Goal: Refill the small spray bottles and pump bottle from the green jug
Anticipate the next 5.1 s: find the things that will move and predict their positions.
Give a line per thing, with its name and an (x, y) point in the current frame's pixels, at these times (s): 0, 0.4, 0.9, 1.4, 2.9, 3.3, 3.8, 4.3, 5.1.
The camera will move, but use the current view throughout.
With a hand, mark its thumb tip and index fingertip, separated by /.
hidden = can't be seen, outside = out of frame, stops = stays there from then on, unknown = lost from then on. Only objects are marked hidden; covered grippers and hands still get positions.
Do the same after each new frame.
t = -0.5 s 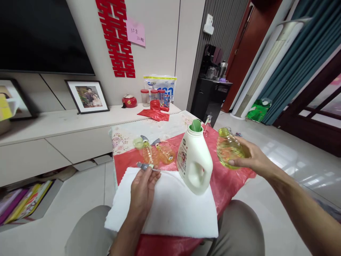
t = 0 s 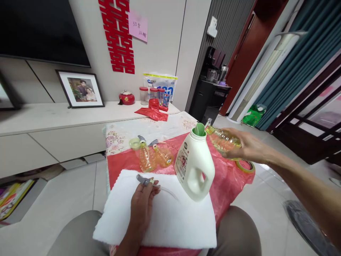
yellow ribbed spray bottle: (225, 141) (225, 140) (227, 140) (229, 140) (232, 137) (233, 135) (231, 132) (225, 128) (216, 129)
right hand: (222, 152)/(217, 131) (224, 151)/(217, 130) (227, 150)/(218, 133) (228, 150)/(219, 137) (232, 146)/(225, 136) (233, 143)/(223, 132) (234, 141)/(223, 129) (233, 134)/(223, 127) (230, 131)/(219, 123)

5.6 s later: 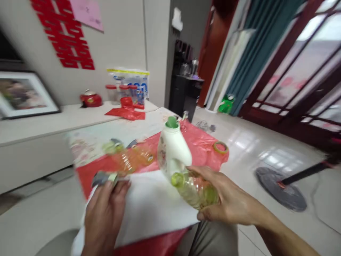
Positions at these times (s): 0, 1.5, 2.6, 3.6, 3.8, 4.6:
yellow ribbed spray bottle: (196, 191) (134, 182) (135, 169) stops
gray spray head with tube: (107, 178) (113, 169) (130, 150) stops
black pump head with tube: hidden hidden (176, 117) hidden hidden (212, 159)
left hand: (107, 176)/(110, 178) (134, 173)/(131, 172) (143, 179)/(119, 169) (138, 193)/(130, 188) (137, 194)/(130, 188) (203, 176)/(203, 160)
right hand: (199, 217)/(187, 168) (134, 188)/(140, 166) (194, 145)/(196, 141) unknown

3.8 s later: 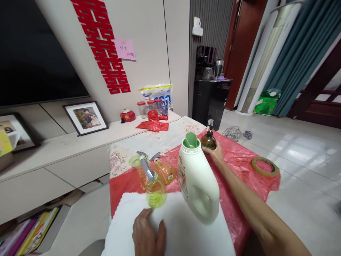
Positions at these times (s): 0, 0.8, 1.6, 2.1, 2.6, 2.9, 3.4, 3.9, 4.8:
dark green round bottle: hidden outside outside outside outside outside outside outside (225, 152)
black pump head with tube: hidden (260, 225) (214, 238) (212, 244) (200, 231) (201, 231) (198, 230) (156, 185) (158, 232)
left hand: (158, 220)/(150, 211) (244, 254)/(241, 211) outside/(216, 215) outside/(221, 209) (229, 255)/(209, 200) outside/(202, 197) outside/(201, 199) (169, 206)/(163, 176) (167, 225)/(163, 215)

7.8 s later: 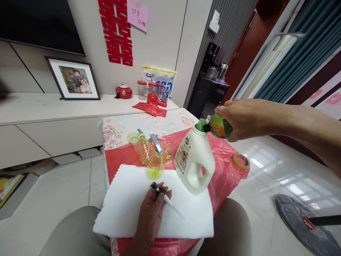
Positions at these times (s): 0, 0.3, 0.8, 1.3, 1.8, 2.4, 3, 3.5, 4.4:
yellow ribbed spray bottle: (155, 166) (155, 166) (155, 166) (155, 166) (155, 166) (155, 166) (155, 166) (155, 166) (121, 156)
gray spray head with tube: (156, 144) (156, 144) (156, 144) (156, 144) (156, 144) (156, 144) (156, 144) (156, 144) (136, 140)
dark green round bottle: (220, 126) (218, 125) (216, 124) (214, 123) (223, 125) (202, 206) (181, 208) (172, 188) (165, 177)
black pump head with tube: (160, 191) (160, 191) (160, 191) (160, 191) (159, 192) (138, 182) (157, 187) (175, 173) (170, 161)
left hand: (163, 192)/(161, 186) (163, 191)/(161, 186) (163, 192)/(161, 185) (163, 192)/(161, 185) (161, 192)/(159, 184) (146, 183)/(140, 169) (165, 192)/(160, 176) (171, 193)/(165, 172) (130, 162)/(108, 153)
right hand: (232, 134)/(225, 124) (231, 131)/(221, 122) (222, 122)/(216, 118) (221, 120)/(212, 118) (222, 130)/(218, 113) (204, 223)/(200, 182) (179, 231)/(180, 184) (168, 196)/(177, 169) (167, 191)/(177, 167)

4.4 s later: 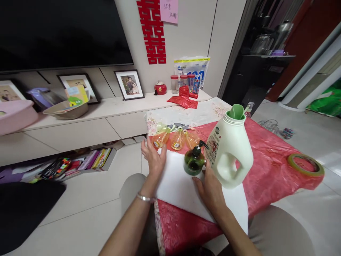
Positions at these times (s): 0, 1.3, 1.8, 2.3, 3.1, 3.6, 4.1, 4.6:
yellow ribbed spray bottle: (158, 140) (168, 138) stops
dark green round bottle: (194, 163) (190, 155) stops
black pump head with tube: (199, 149) (195, 140) stops
clear pink spray bottle: (247, 115) (247, 115) (247, 116) outside hidden outside outside (251, 238)
gray spray head with pale green trigger: (250, 107) (250, 107) (252, 106) outside hidden hidden (249, 164) (244, 175)
right hand: (196, 176)/(206, 156) (245, 121)/(250, 119) (243, 116)/(246, 115) (330, 171)/(303, 141) (271, 244)/(226, 182) (250, 223)/(221, 170) (253, 219)/(222, 169) (242, 212)/(216, 167)

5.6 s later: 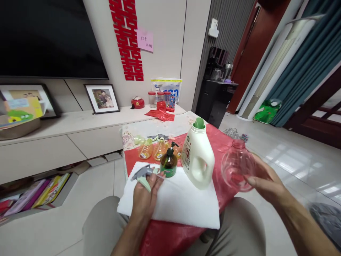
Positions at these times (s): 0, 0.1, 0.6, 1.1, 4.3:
clear pink spray bottle: (239, 168) (236, 154) (226, 134) (224, 131) hidden
gray spray head with pale green trigger: (144, 175) (149, 181) (151, 184) stops
left hand: (156, 170)/(152, 169) (160, 177)/(156, 175) (160, 182)/(158, 179) stops
right hand: (247, 177)/(235, 150) (239, 161)/(234, 138) (222, 141)/(223, 121) (222, 139)/(219, 120) unknown

